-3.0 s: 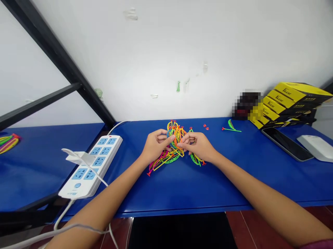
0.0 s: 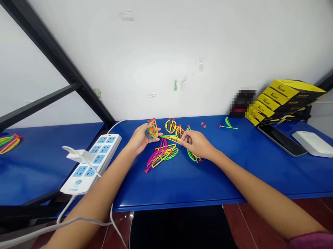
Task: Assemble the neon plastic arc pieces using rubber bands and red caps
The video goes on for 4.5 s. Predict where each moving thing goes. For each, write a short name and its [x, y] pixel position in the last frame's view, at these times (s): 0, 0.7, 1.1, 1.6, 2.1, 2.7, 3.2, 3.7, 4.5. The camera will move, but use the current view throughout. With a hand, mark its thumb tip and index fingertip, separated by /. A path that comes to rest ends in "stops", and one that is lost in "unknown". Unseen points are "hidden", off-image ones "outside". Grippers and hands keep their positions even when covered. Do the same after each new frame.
bunch of orange, yellow and blue arcs: [153, 129] [167, 136] [158, 131] [158, 130] [158, 131] [156, 131] [149, 132] [157, 137] hidden
green plastic arc piece: [191, 155] [191, 155] [191, 155] [191, 155] [191, 155] [191, 155] [193, 158] [182, 128] [172, 143]
left hand: [154, 126]/[155, 126] [177, 138]/[174, 135] [169, 132]/[165, 130] [168, 131]/[163, 130] [167, 131]/[163, 129] [166, 129]/[162, 128] [160, 132]/[154, 133] [169, 136]/[168, 125] [178, 139]/[175, 141]
right hand: [179, 142]/[183, 143] [173, 141]/[176, 143] [174, 159]/[176, 156] [178, 150]/[181, 152] [183, 171]/[185, 162] [192, 130]/[198, 132] [185, 155]/[192, 147] [186, 123]/[189, 131] [200, 125]/[202, 127]

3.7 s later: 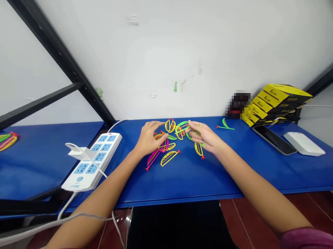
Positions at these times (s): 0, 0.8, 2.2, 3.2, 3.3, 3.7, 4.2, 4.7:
green plastic arc piece: [183, 125] [173, 140] [172, 139] [177, 143] [184, 154] [177, 143] [172, 145] [172, 146]
left hand: [169, 135]/[168, 125] [178, 138]/[175, 140] [175, 137]/[172, 142] [188, 147]/[183, 149] [189, 148]/[182, 151] [181, 141]/[179, 141] [177, 139]/[177, 142] [176, 139]/[177, 144]
right hand: [185, 122]/[189, 131] [198, 126]/[201, 128] [192, 123]/[191, 121] [175, 129]/[177, 132] [173, 131]/[176, 133] [179, 130]/[180, 132] [174, 136]/[174, 138] [172, 138]/[175, 139]

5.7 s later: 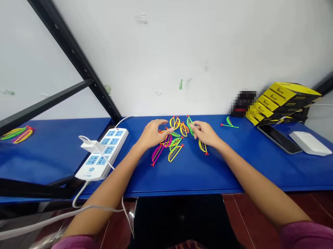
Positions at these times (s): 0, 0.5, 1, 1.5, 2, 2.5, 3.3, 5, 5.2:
pile of neon plastic arc pieces: [174, 138] [174, 138] [177, 138] [176, 143] [172, 141] [175, 140] [181, 139] [180, 143] [178, 144]
left hand: [175, 130]/[170, 123] [170, 161]/[152, 131] [185, 147]/[176, 126] [181, 172]/[168, 134] [174, 155]/[167, 128] [175, 157]/[168, 126] [186, 154]/[177, 130] [184, 128]/[182, 123] [182, 127]/[183, 123]
right hand: [188, 125]/[189, 132] [191, 149]/[199, 130] [177, 132]/[180, 121] [171, 127]/[173, 121] [171, 132]/[166, 133] [178, 151]/[182, 127] [181, 149]/[181, 129] unknown

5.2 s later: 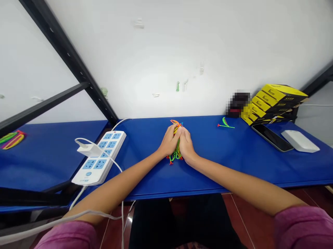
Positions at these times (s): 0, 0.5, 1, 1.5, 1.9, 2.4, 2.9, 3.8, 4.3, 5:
yellow plastic arc piece: hidden hidden hidden [177, 131] [176, 129] [176, 124] [175, 131] [166, 125] [165, 125] [176, 131]
orange plastic arc piece: hidden [173, 124] [186, 132] [189, 144] stops
left hand: [180, 129]/[180, 125] [192, 167]/[172, 136] [189, 157]/[175, 133] [174, 132]/[172, 131] [172, 132]/[172, 133] [170, 128]/[170, 129] [174, 133]/[175, 132] [163, 125]/[164, 125] [164, 125]/[165, 125] [174, 131]/[175, 131]
right hand: [182, 130]/[178, 127] [170, 125]/[177, 123] [179, 131]/[182, 135] [183, 125]/[186, 132] [182, 126]/[185, 131] [184, 126]/[182, 123] [180, 133]/[177, 132] [189, 118]/[189, 119] [190, 125]/[190, 127] [175, 130]/[173, 131]

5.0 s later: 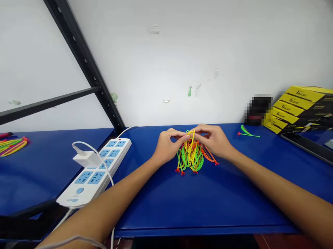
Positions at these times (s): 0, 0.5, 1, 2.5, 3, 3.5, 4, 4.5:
yellow plastic arc piece: [191, 136] [182, 131] [173, 139] [189, 142] [194, 137] [184, 141] [178, 133] [185, 133]
thin rubber band: hidden [196, 130] [212, 132] hidden hidden [212, 132] [211, 132] hidden
left hand: [189, 137]/[190, 137] [181, 129]/[179, 133] [171, 135]/[172, 138] [188, 139]/[186, 140] [193, 140]/[191, 142] [189, 138]/[183, 144] [180, 129]/[177, 134] [184, 134]/[183, 136]
right hand: [191, 136]/[188, 137] [202, 129]/[203, 133] [216, 133]/[219, 137] [193, 141]/[197, 142] [199, 130]/[200, 130] [209, 125]/[209, 127] [209, 127]/[208, 127] [204, 130]/[204, 133]

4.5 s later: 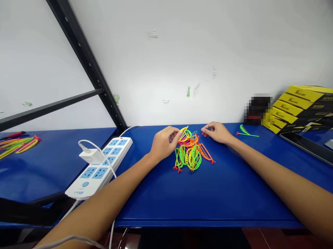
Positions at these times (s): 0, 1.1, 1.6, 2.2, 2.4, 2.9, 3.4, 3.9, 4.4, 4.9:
yellow plastic arc piece: [183, 131] [190, 138] [186, 140] [184, 137] [170, 129] [168, 136] [168, 140] [169, 141] hidden hidden
orange plastic arc piece: [205, 153] [205, 153] [205, 153] [205, 153] [205, 153] [205, 153] [205, 153] [206, 153] [203, 146] [192, 140]
thin rubber band: hidden hidden [192, 136] [194, 134] [194, 135] [207, 135] [209, 132] [210, 132] hidden hidden
left hand: [181, 132]/[180, 134] [191, 138]/[188, 144] [189, 138]/[184, 145] [187, 134]/[182, 140] [171, 122]/[168, 130] [167, 131]/[166, 136] [168, 135]/[165, 138] [173, 128]/[170, 133] [195, 148]/[197, 145] [185, 137]/[187, 137]
right hand: [202, 128]/[203, 131] [191, 135]/[190, 139] [198, 132]/[196, 135] [200, 131]/[200, 136] [198, 138]/[199, 142] [211, 136]/[213, 137] [212, 131]/[218, 134] [203, 151]/[212, 152] [192, 140]/[202, 147] [193, 133]/[195, 138]

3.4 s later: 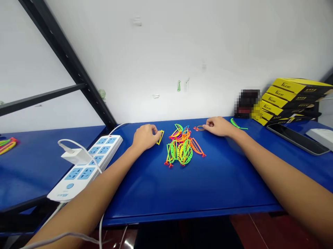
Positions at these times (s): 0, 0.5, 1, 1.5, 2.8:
orange plastic arc piece: [197, 147] [195, 148] [187, 142] [178, 136] [176, 130]
left hand: [160, 132]/[157, 136] [163, 125]/[161, 130] [184, 144]/[187, 141] [175, 133]/[178, 133] [177, 130]/[175, 133]
right hand: [203, 127]/[209, 130] [194, 147]/[203, 147] [181, 137]/[191, 143] [182, 129]/[185, 134] [191, 126]/[189, 127]

